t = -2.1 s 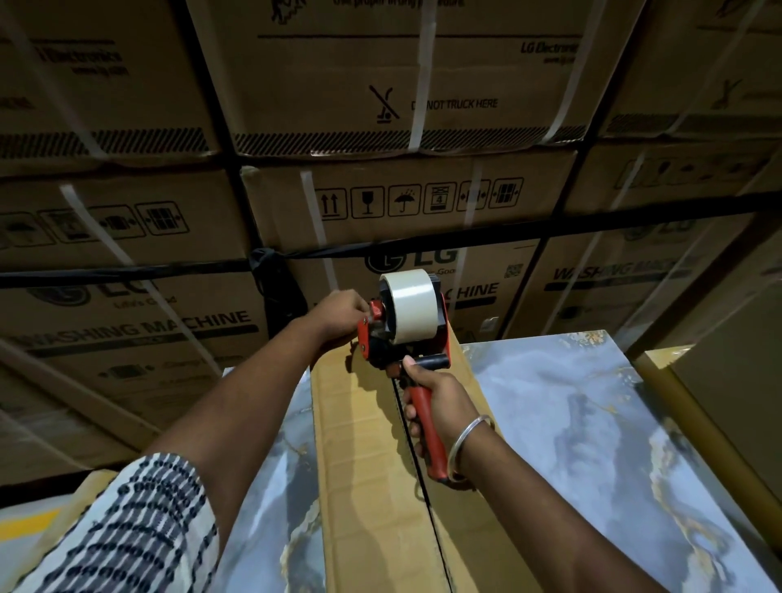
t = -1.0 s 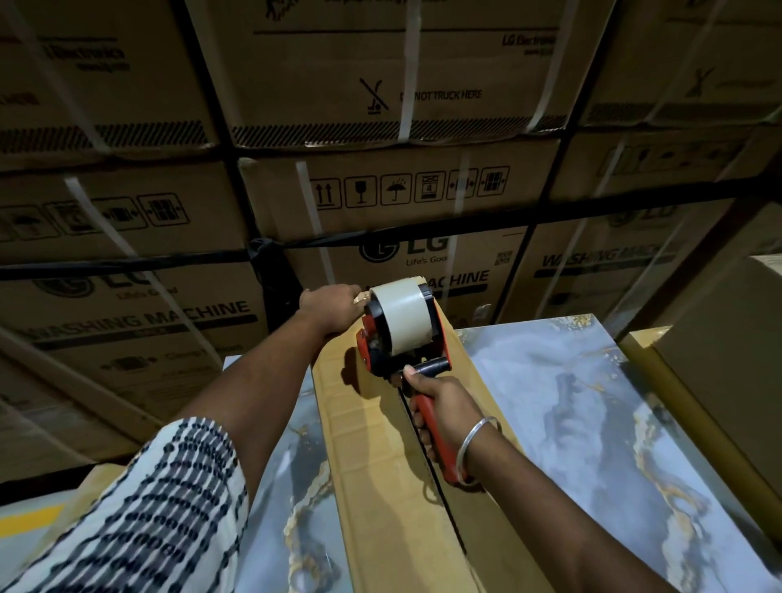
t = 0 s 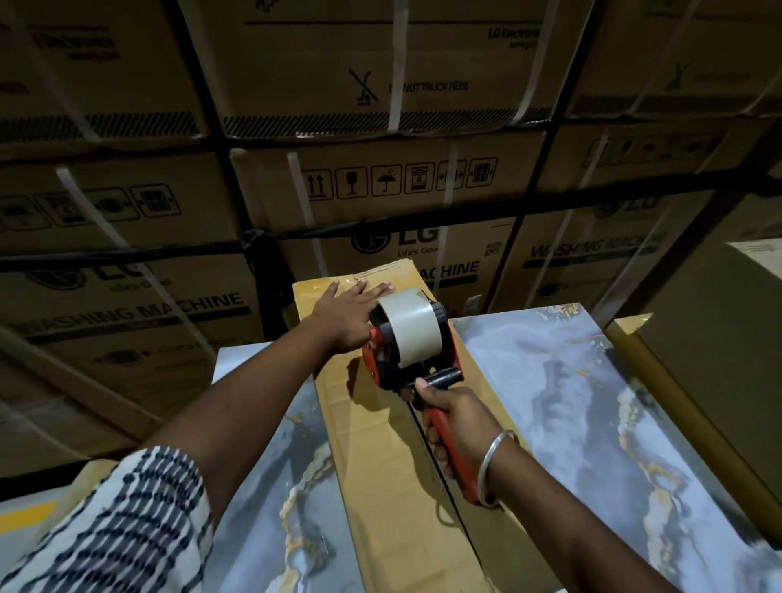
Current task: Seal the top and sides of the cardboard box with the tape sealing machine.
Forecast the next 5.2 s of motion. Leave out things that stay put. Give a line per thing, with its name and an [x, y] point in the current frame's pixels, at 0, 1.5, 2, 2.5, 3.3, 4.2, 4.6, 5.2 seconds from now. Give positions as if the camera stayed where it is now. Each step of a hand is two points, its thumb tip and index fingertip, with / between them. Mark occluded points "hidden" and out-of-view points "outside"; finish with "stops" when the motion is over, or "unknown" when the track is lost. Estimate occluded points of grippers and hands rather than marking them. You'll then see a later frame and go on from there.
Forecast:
red tape dispenser with tape roll: [413, 357] [434, 369] [468, 433] [470, 423] [459, 394] [519, 482] [518, 468] [538, 521]
long yellow-brown cardboard box: [401, 428] [408, 410] [412, 414] [409, 412] [405, 382] [404, 396] [405, 388] [423, 415]
left hand: [396, 325]/[394, 287] [410, 330]/[412, 289] [407, 322]/[412, 289] [441, 387]/[443, 336] [423, 353]/[429, 323] [459, 407]/[464, 357] stops
right hand: [413, 383]/[420, 419] [437, 393]/[456, 443] [473, 471]/[496, 523] [474, 457]/[488, 513] [462, 423]/[477, 472] [522, 533]/[549, 589] [520, 519]/[546, 575] [545, 592]/outside

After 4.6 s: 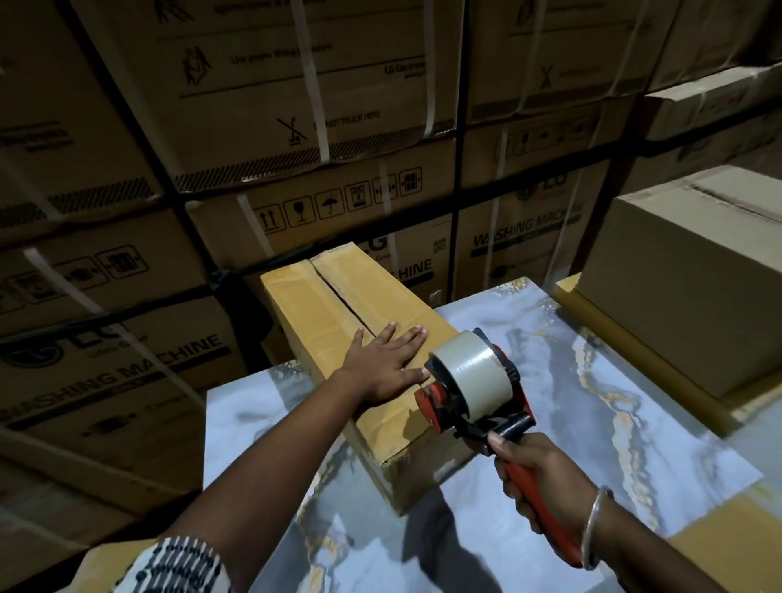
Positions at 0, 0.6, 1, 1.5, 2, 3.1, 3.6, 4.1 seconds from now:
red tape dispenser with tape roll: [477, 400] [500, 437] [497, 435] [509, 462] [519, 485] [518, 482] [518, 468] [564, 454]
long yellow-brown cardboard box: [370, 355] [381, 364] [389, 363] [419, 362] [440, 365] [454, 370] [446, 365] [457, 357]
left hand: [428, 368]/[424, 327] [430, 370]/[424, 329] [448, 388]/[462, 364] [451, 391]/[465, 364] [451, 391]/[464, 367] [479, 433]/[472, 420] [450, 438]/[467, 422] [480, 424]/[482, 418]
right hand: [486, 438]/[513, 474] [512, 484]/[533, 508] [512, 481]/[530, 494] [527, 509]/[536, 519] [541, 529]/[551, 545] [540, 528]/[561, 548] [527, 514]/[553, 532] [577, 495]/[583, 522]

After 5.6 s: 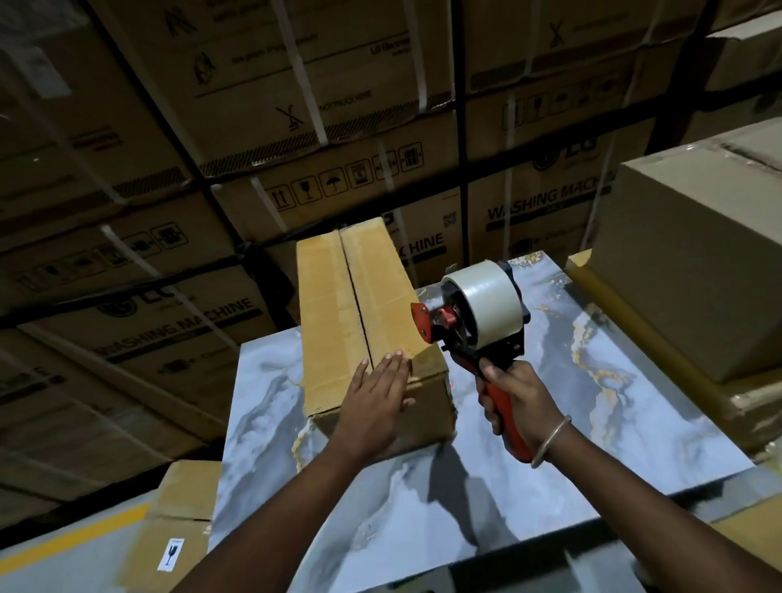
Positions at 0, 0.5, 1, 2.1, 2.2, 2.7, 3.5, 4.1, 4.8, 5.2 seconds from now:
red tape dispenser with tape roll: [480, 330] [387, 335] [361, 337] [267, 342] [261, 344] [267, 346] [260, 371] [264, 384] [271, 385] [264, 369]
long yellow-brown cardboard box: [369, 336] [351, 354] [348, 351] [393, 335] stops
left hand: [409, 400]/[401, 371] [339, 432]/[304, 394] [349, 410]/[292, 433] [225, 379]/[242, 380] [229, 364]/[252, 371] [236, 363]/[259, 365] [234, 350]/[238, 357] [240, 352]/[249, 359] [253, 343]/[251, 350] [249, 343]/[254, 358]
right hand: [480, 366]/[483, 389] [392, 367]/[404, 393] [364, 365]/[378, 397] [273, 367]/[291, 398] [263, 374]/[284, 402] [272, 370]/[289, 404] [258, 395]/[280, 432] [261, 411]/[285, 443] [269, 409]/[292, 443] [264, 388]/[289, 417]

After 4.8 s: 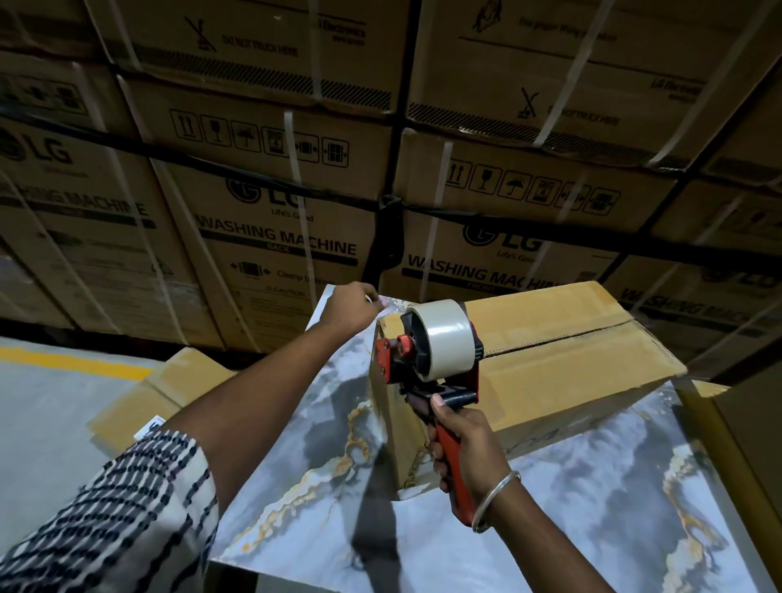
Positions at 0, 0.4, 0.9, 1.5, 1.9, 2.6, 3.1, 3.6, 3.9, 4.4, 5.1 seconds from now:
red tape dispenser with tape roll: [433, 369] [429, 348] [437, 362] [454, 401] [453, 403] [464, 437] [461, 433] [464, 435] [463, 442] [468, 454] [471, 486]
long yellow-brown cardboard box: [519, 370] [519, 370] [521, 358] [527, 360] [522, 359] [518, 350] [516, 346] [517, 344] [519, 343] [521, 344] [521, 349]
left hand: [389, 303]/[379, 307] [384, 301]/[381, 318] [405, 294]/[385, 315] [402, 293]/[395, 298] [402, 309]/[397, 307] [407, 303]/[399, 300] [426, 365]/[414, 319] [425, 361]/[427, 323] [422, 371]/[448, 354] [431, 386]/[446, 366] [453, 409]/[459, 402]
right hand: [430, 395]/[423, 438] [424, 368]/[432, 410] [436, 387]/[453, 427] [452, 435]/[477, 479] [450, 434]/[473, 477] [461, 477]/[494, 519] [455, 470]/[483, 507] [457, 474]/[481, 507] [456, 479]/[477, 511] [460, 497]/[471, 517] [461, 534]/[473, 557]

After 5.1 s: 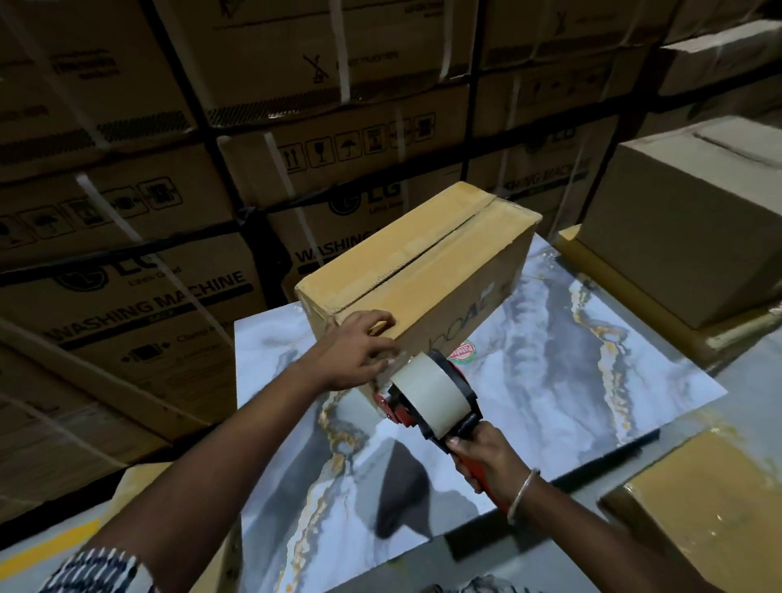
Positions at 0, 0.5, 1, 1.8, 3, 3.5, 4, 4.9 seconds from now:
red tape dispenser with tape roll: [434, 405] [422, 396] [419, 389] [467, 374] [428, 319] [382, 310] [366, 298] [397, 272]
long yellow-brown cardboard box: [422, 279] [426, 277] [430, 275] [435, 277] [410, 325] [402, 326] [398, 319] [416, 323]
left hand: [391, 357]/[395, 349] [390, 357]/[392, 356] [387, 356]/[396, 350] [398, 353]/[400, 347] [333, 391]/[352, 353] [267, 375]/[266, 353] [248, 337]/[244, 328] [275, 306]/[252, 290]
right hand: [444, 444]/[462, 454] [436, 435]/[451, 449] [432, 428]/[448, 439] [472, 409]/[489, 427] [434, 356]/[435, 369] [384, 338]/[389, 363] [369, 322]/[377, 358] [401, 297]/[402, 332]

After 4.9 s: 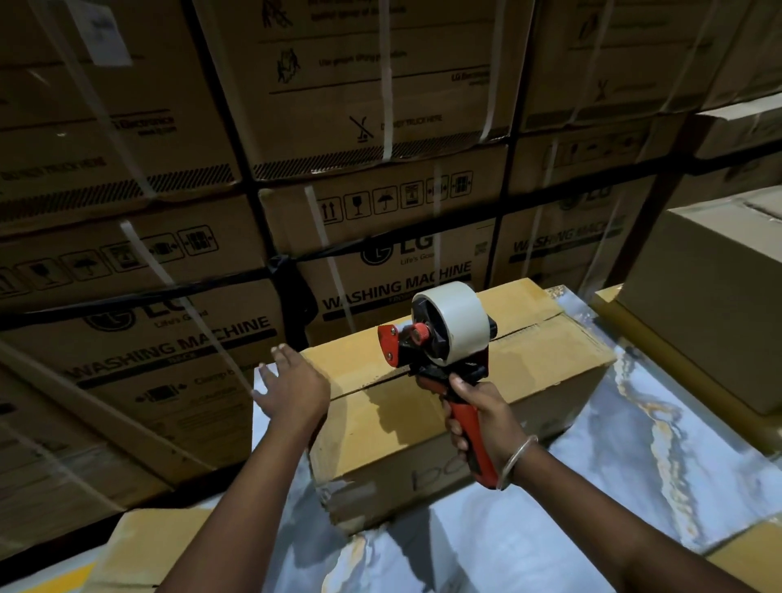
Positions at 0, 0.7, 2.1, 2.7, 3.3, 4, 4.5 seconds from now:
red tape dispenser with tape roll: [445, 348] [607, 264] [650, 263] [634, 255] [628, 261] [636, 283] [635, 289]
left hand: [305, 368]/[281, 347] [557, 325]/[557, 309] [606, 332]/[576, 339] [540, 258]/[555, 277] [537, 264]/[558, 283] [551, 285]/[556, 286] [542, 269]/[535, 274]
right hand: [450, 378]/[449, 417] [607, 286]/[604, 321] [647, 283]/[649, 313] [634, 274]/[634, 306] [640, 280]/[629, 314] [644, 302]/[649, 338] [639, 307]/[646, 344]

